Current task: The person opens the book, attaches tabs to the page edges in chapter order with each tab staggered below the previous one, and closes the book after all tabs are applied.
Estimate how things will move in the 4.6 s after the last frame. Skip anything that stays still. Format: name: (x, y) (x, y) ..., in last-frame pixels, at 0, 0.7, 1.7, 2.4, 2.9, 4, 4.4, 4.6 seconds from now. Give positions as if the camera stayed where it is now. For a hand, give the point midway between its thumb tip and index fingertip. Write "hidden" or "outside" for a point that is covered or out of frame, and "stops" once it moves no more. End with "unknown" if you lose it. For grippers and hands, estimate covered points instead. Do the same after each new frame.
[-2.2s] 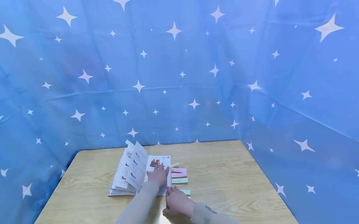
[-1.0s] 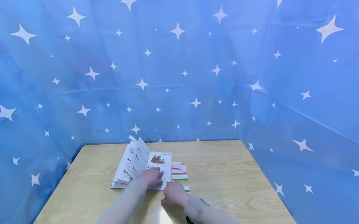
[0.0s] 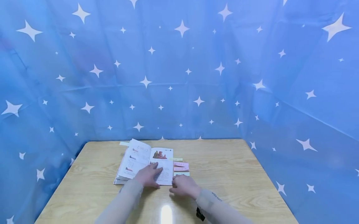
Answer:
left hand: (166, 179) (166, 178) (165, 179) (165, 166) (158, 166) (161, 177) stops
right hand: (177, 191) (181, 188) (180, 191) (173, 188) (167, 191) (167, 191) (173, 185) (177, 182)

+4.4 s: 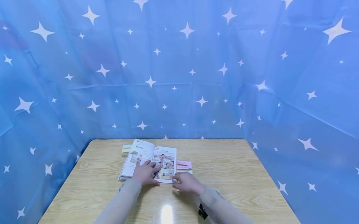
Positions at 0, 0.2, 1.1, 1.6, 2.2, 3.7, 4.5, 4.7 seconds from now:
left hand: (165, 177) (165, 177) (167, 159) (158, 160) (159, 170) unknown
right hand: (176, 182) (180, 180) (168, 187) (168, 190) (168, 190) (160, 178) (154, 174) (154, 170)

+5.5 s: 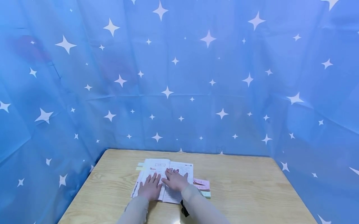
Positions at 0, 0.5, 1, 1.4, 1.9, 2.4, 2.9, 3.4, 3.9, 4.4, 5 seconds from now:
right hand: (168, 175) (169, 169) (170, 166) (170, 171) (168, 183) (165, 199) (164, 207) (166, 205) (198, 180) (208, 180) (204, 182)

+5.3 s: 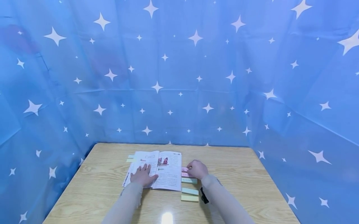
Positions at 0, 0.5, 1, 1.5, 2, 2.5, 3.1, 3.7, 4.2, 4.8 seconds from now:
right hand: (192, 170) (195, 169) (194, 169) (195, 169) (193, 171) (191, 173) (197, 168) (198, 159) (196, 161) (193, 167)

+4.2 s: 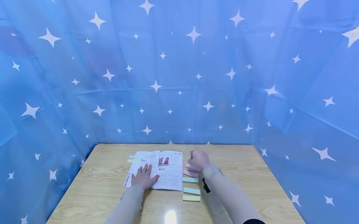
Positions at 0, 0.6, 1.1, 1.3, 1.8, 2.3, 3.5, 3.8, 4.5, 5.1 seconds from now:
lilac-pink sticky tab pad: (193, 167) (190, 167) (188, 167) (190, 166) (193, 166) (193, 163) (187, 165) (187, 166) (191, 191) (191, 204)
single pink sticky tab: hidden hidden hidden hidden hidden hidden hidden (189, 165) (195, 165) (196, 166)
right hand: (197, 161) (194, 166) (192, 167) (194, 169) (196, 168) (197, 166) (191, 167) (192, 168) (201, 166) (202, 168)

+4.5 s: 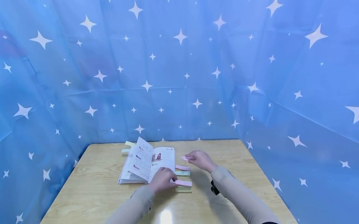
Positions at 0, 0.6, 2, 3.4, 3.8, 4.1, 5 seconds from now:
lilac-pink sticky tab pad: (183, 183) (183, 195) (183, 196) (183, 196) (183, 196) (183, 196) hidden
single pink sticky tab: (186, 158) (187, 160) (175, 164) (176, 164) (176, 164) (178, 162) (178, 162)
left hand: (182, 184) (180, 199) (172, 168) stops
right hand: (191, 159) (192, 161) (180, 164) (180, 164) (182, 163) (184, 160) (175, 189)

